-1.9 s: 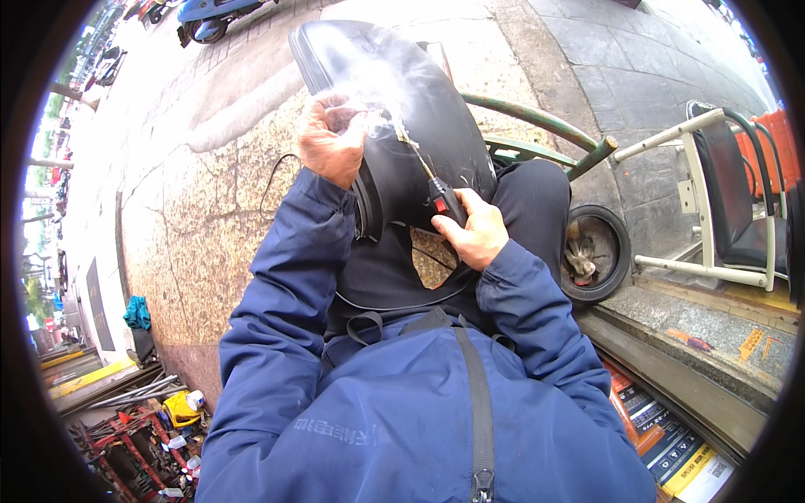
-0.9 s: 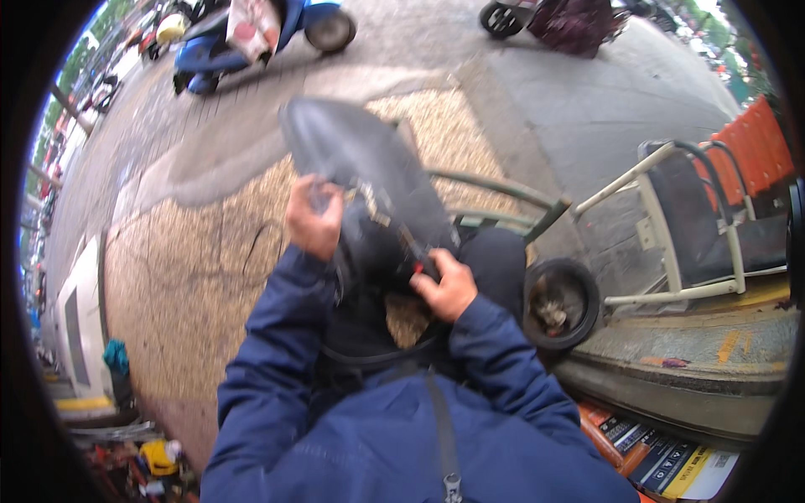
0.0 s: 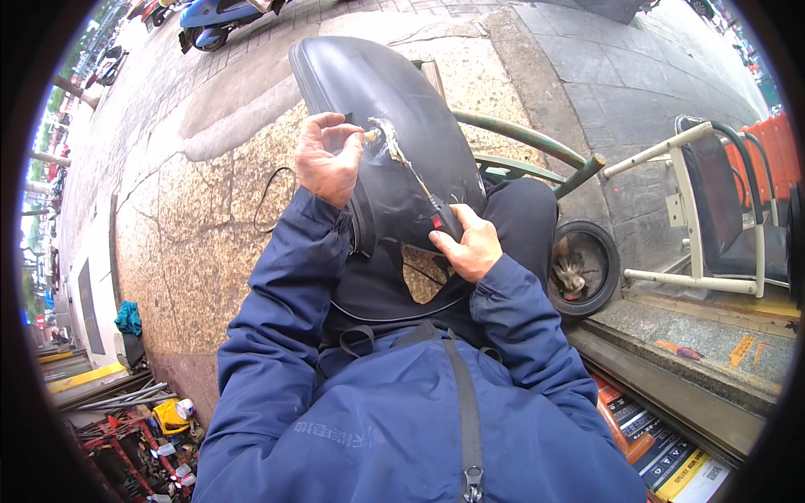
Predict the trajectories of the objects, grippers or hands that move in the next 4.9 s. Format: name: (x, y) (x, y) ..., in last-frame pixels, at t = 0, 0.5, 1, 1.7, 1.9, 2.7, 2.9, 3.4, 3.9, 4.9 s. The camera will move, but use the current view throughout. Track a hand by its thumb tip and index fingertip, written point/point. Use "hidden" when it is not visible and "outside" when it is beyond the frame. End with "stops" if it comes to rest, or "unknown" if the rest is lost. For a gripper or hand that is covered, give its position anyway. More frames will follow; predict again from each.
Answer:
black plastic scooter fender: (392, 135) (392, 135) (392, 135) (392, 135) (392, 135) (396, 140) (394, 140) (389, 143) (411, 158) (410, 160)
soldering iron with black handle and red switch: (441, 214) (442, 219) (445, 223) (443, 225) (439, 224) (437, 224) (439, 220) (436, 223) (447, 234) (438, 239)
small cream plastic filler strip: (371, 135) (374, 138) (404, 158) (401, 154) (400, 157) (383, 162) (383, 162) (383, 162) (383, 162) (380, 169)
left hand: (357, 134)/(341, 118) (364, 135)/(349, 118) (390, 146)/(386, 128) (389, 143)/(377, 129) (383, 150)/(373, 136) (361, 164)/(326, 128) (355, 165)/(299, 134) (328, 164)/(324, 131) (347, 174)/(349, 137) (372, 180)/(370, 173)
right hand: (432, 235)/(445, 213) (433, 239)/(444, 217) (438, 250)/(449, 227) (435, 250)/(445, 227) (433, 250)/(444, 230) (432, 248)/(443, 225) (435, 245)/(446, 222) (434, 252)/(445, 224) (437, 267)/(452, 238) (438, 268)/(450, 224)

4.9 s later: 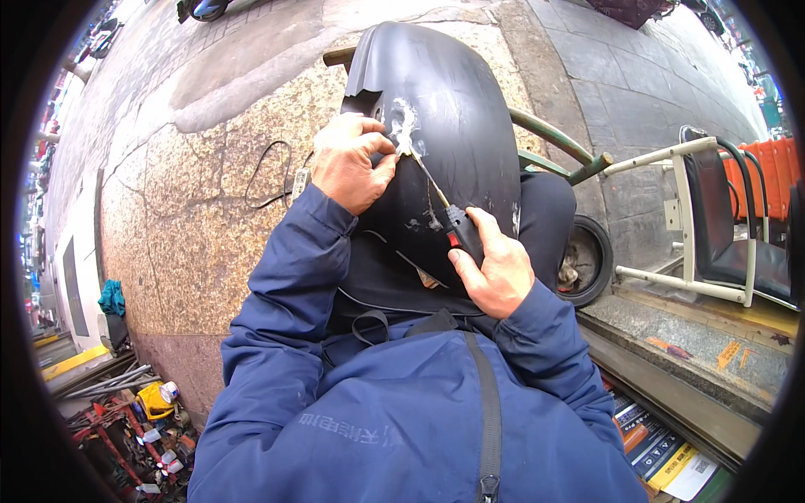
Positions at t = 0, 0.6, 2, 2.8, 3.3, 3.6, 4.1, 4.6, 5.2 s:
small cream plastic filler strip: (402, 147) (402, 150) hidden (399, 146) (390, 133) stops
left hand: (391, 157)/(389, 150) (388, 159)/(389, 150) (396, 151)/(399, 142) (389, 152)/(390, 146) (374, 137)/(374, 133) stops

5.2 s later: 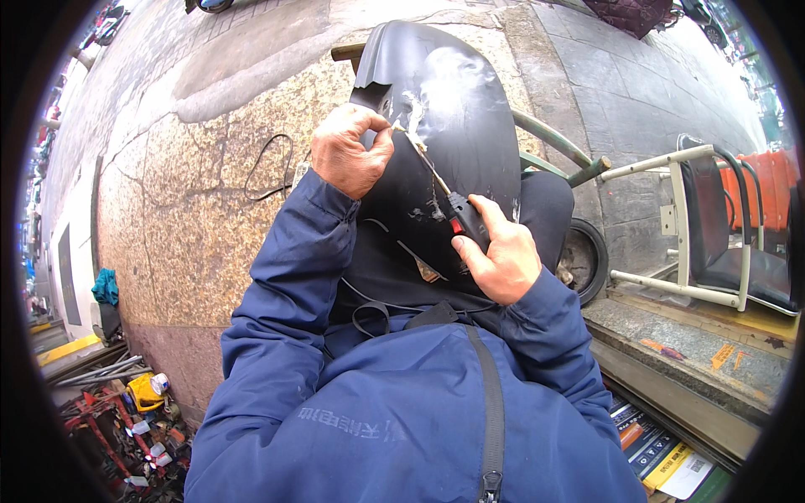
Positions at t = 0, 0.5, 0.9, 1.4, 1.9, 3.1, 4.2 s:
soldering iron with black handle and red switch: (462, 210) (466, 203) (464, 203) (466, 201) (464, 199) (468, 193) (466, 199)
right hand: (461, 239)/(472, 198) (464, 233)/(476, 194) (462, 235)/(475, 194) (465, 233)/(478, 191) (465, 231)/(476, 191) (468, 222)/(479, 183) (467, 230)/(476, 191)

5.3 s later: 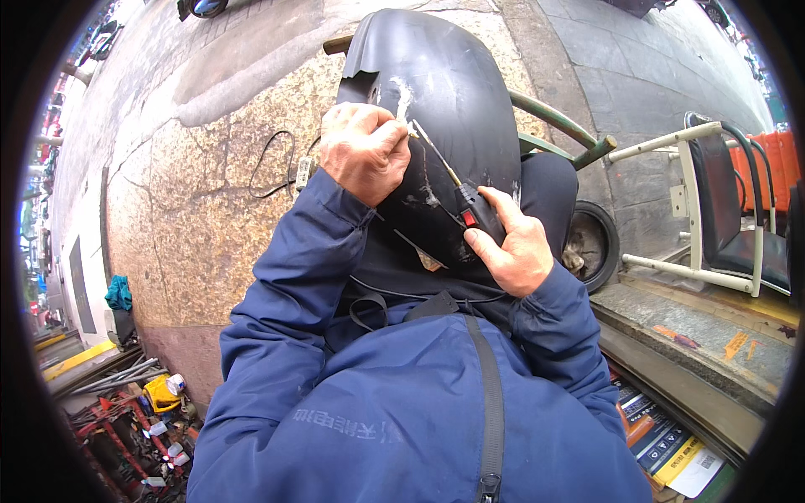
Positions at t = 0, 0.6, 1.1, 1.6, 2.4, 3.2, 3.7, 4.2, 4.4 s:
left hand: (398, 136)/(403, 133) (396, 144)/(403, 140) (397, 141)/(403, 137) (394, 146)/(397, 139) (373, 139)/(368, 126) (385, 147)/(384, 138) (389, 149)/(391, 139) (395, 143)/(396, 129) (392, 144)/(394, 132)

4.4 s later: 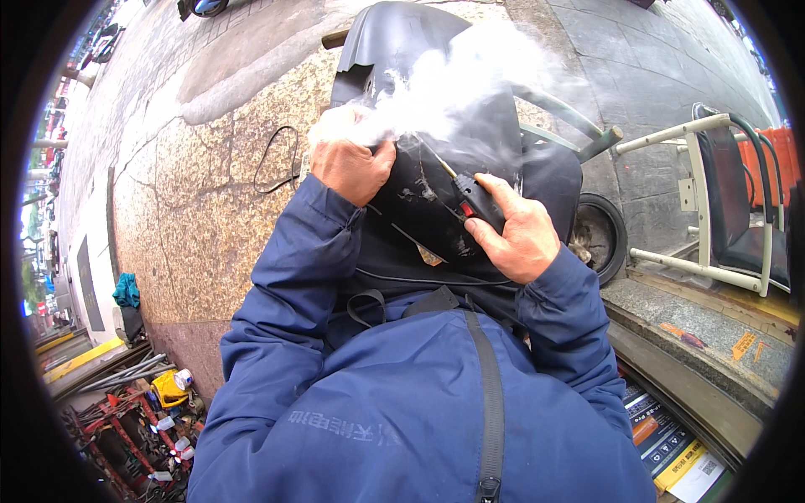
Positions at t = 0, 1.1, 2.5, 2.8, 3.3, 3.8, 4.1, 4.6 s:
small cream plastic filler strip: hidden (397, 131) hidden hidden hidden (398, 125) (388, 118) (381, 115)
left hand: (388, 137)/(389, 125) (387, 139)/(387, 131) (388, 136)/(393, 121) (391, 139)/(390, 130) (396, 140)/(390, 133) (390, 131)/(387, 127) (376, 124)/(374, 121) (373, 122)/(368, 120)

